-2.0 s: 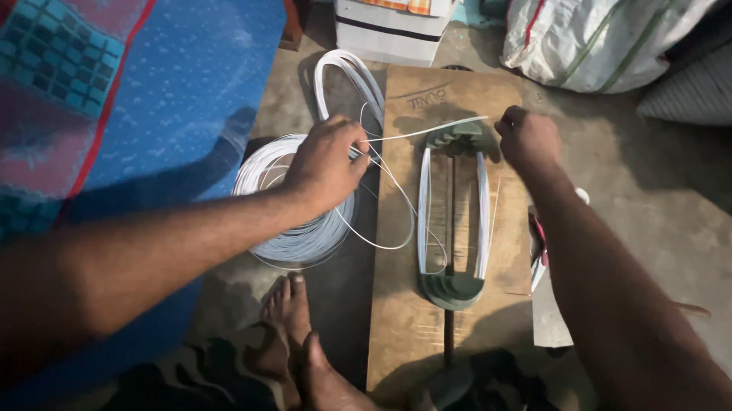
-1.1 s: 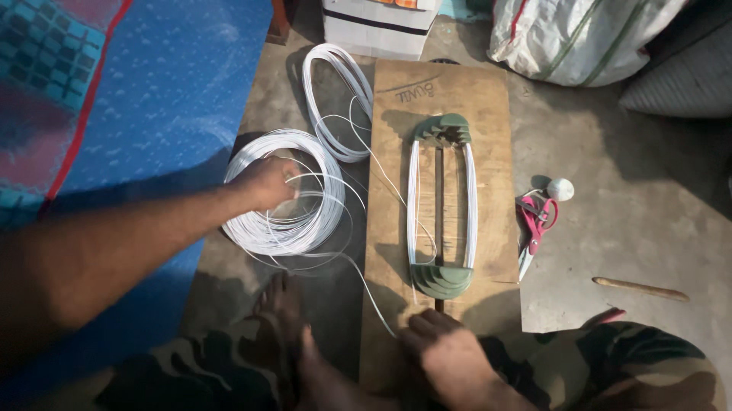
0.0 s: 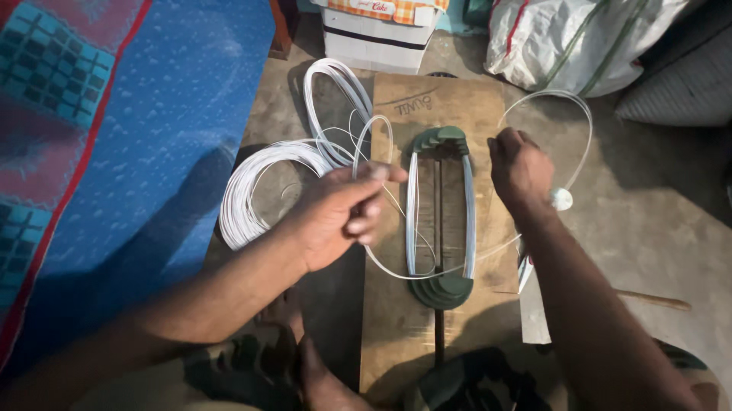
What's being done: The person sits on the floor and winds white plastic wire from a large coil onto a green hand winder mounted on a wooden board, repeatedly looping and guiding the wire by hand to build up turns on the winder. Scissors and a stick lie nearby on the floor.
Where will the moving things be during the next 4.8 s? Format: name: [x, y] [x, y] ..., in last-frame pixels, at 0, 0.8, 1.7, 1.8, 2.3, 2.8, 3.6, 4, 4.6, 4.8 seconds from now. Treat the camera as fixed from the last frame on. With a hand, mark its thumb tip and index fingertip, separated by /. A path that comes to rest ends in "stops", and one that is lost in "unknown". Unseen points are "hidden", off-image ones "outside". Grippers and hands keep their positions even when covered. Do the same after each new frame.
white plastic wire: [440, 273] [312, 179] [359, 304] [365, 268] [342, 205] [315, 190] [288, 296] [380, 272] [434, 188] [435, 195]
left hand: [378, 180]/[397, 181] [30, 109]/[80, 111] [278, 259]/[271, 253] [286, 288]/[276, 282] [289, 297]/[283, 286] [290, 296]/[285, 284] [173, 126]/[216, 119] [290, 156]/[326, 159] [361, 172]/[335, 117] [380, 167]/[373, 153]
right hand: [488, 141]/[498, 144] [542, 65]/[537, 72] [448, 87]/[447, 92] [484, 72]/[478, 77] [519, 54]/[515, 57] [410, 87]/[414, 83] [391, 342]/[381, 309] [463, 338]/[456, 324] [481, 258]/[485, 258] [482, 259]/[486, 259]

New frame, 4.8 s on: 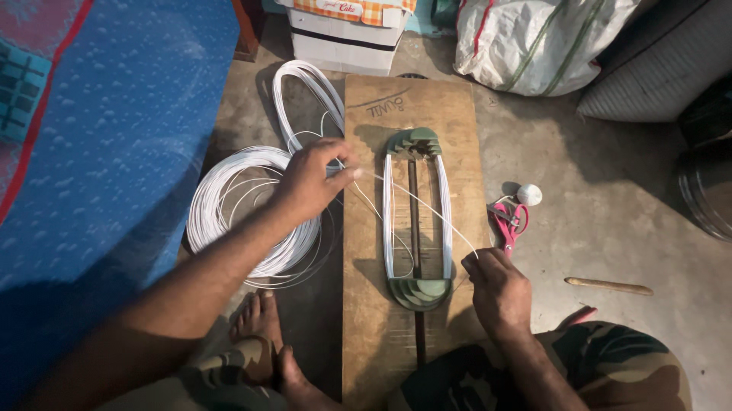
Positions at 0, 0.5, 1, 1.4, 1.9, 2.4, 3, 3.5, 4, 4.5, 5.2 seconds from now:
white plastic wire: [417, 200] [396, 182] [374, 157] [351, 173] [302, 312] [420, 186] [361, 145] [315, 171] [372, 265] [387, 163] [298, 192]
left hand: [360, 173]/[352, 159] [267, 124]/[282, 147] [334, 234]/[330, 218] [308, 234]/[306, 231] [286, 175]/[284, 159] [364, 249]/[356, 249] [291, 197]/[289, 190] [268, 176]/[273, 159] [324, 183]/[318, 167] [323, 229]/[325, 210] [243, 171]/[255, 155]
right hand: [467, 263]/[471, 262] [491, 248]/[493, 249] [456, 140]/[457, 146] [402, 126]/[404, 122] [399, 365]/[381, 333] [484, 220]/[495, 227] [441, 128]/[444, 134] [371, 174]/[373, 168] [468, 310]/[465, 306] [465, 140]/[475, 143] [375, 191]/[379, 191]

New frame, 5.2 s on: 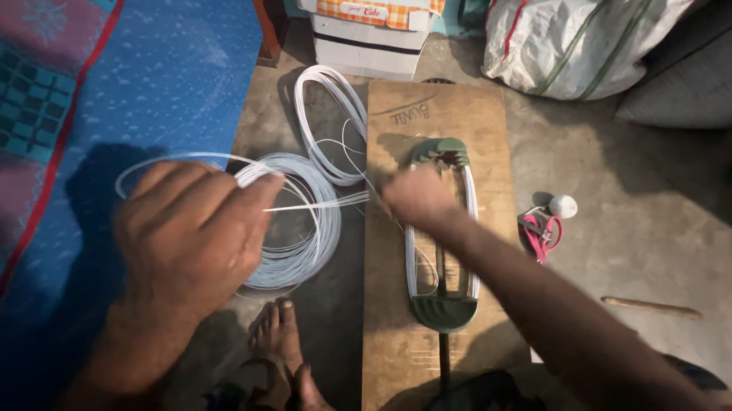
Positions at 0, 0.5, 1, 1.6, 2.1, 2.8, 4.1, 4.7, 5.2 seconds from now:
white plastic wire: [320, 204] [395, 279] [406, 175] [327, 166] [337, 329] [377, 154] [382, 162] [327, 302] [418, 195]
left hand: [265, 190]/[277, 175] [355, 207]/[349, 188] [335, 235]/[330, 225] [278, 197]/[278, 187] [286, 178]/[276, 154] [304, 219]/[301, 198] [317, 217]/[318, 205] [265, 264]/[280, 249] [319, 200]/[312, 192]
right hand: [399, 201]/[403, 201] [490, 328]/[492, 329] [496, 168]/[506, 170] [410, 148]/[415, 137] [461, 378]/[455, 357] [467, 140]/[475, 146] [461, 134]/[460, 140] [414, 361]/[405, 342] [514, 229]/[526, 233]

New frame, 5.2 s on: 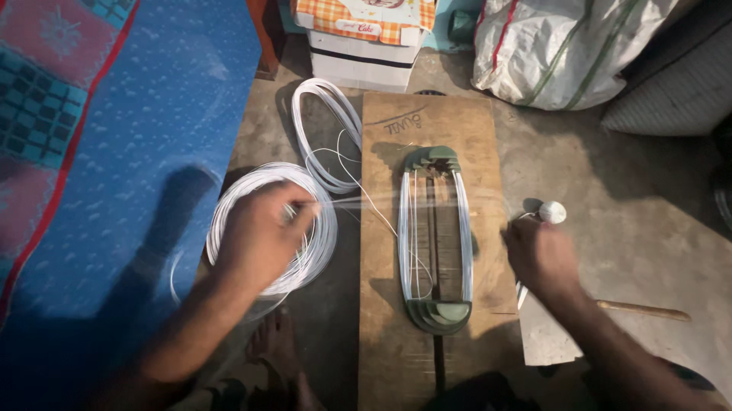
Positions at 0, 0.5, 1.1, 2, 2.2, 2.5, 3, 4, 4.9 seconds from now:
white plastic wire: [412, 201] [358, 180] [349, 340] [368, 182] [328, 184] [347, 303] [389, 239] [323, 307] [351, 183]
left hand: [317, 206]/[310, 198] [348, 265]/[351, 257] [300, 293]/[307, 292] [323, 201]/[307, 197] [297, 182]/[276, 182] [340, 216]/[330, 208] [345, 305]/[332, 274] [321, 201]/[302, 196] [286, 192]/[282, 176]
right hand: [505, 233]/[518, 237] [411, 143]/[423, 137] [444, 378]/[442, 360] [431, 143]/[443, 137] [394, 179]/[396, 176] [417, 377]/[403, 355] [509, 206]/[519, 213] [413, 390]/[399, 364] [413, 144]/[428, 138]

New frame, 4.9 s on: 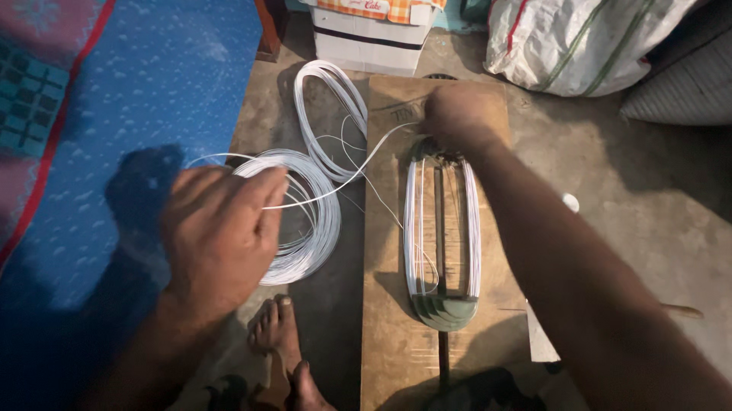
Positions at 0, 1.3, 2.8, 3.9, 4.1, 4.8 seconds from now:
white plastic wire: [357, 172] [366, 169] [317, 193] [381, 169] [338, 209] [435, 204]
left hand: [288, 183]/[284, 166] [291, 193]/[289, 173] [262, 180]/[249, 155] [308, 214]/[315, 198] [275, 191]/[283, 173] [370, 255]/[362, 256]
right hand: [421, 130]/[437, 124] [441, 126]/[459, 131] [404, 156]/[413, 147] [445, 128]/[452, 131] [409, 159]/[412, 149] [525, 211]/[535, 217]

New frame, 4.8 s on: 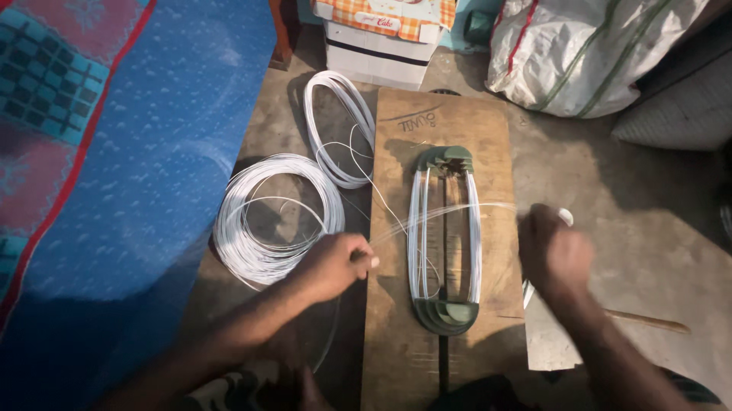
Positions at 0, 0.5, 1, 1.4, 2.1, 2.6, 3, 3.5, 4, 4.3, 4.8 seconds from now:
white plastic wire: [440, 211] [357, 167] [255, 347] [437, 242] [364, 125] [338, 231] [344, 267] [360, 266] [365, 280] [289, 309] [393, 264]
left hand: [378, 259]/[368, 260] [323, 269]/[319, 258] [220, 162]/[241, 130] [362, 235]/[364, 208] [319, 213]/[306, 191] [277, 281]/[286, 263] [315, 295]/[311, 254] [333, 250]/[339, 268] [332, 282]/[311, 310] [239, 298]/[247, 271] [335, 194]/[339, 188]
right hand: [525, 220]/[534, 227] [434, 139]/[443, 135] [414, 376]/[408, 356] [521, 278]/[530, 281] [452, 142]/[458, 142] [390, 248]/[401, 250] [381, 306]/[390, 307] [389, 290]/[391, 291] [401, 297]/[400, 304] [389, 363]/[385, 348] [500, 319]/[499, 319]

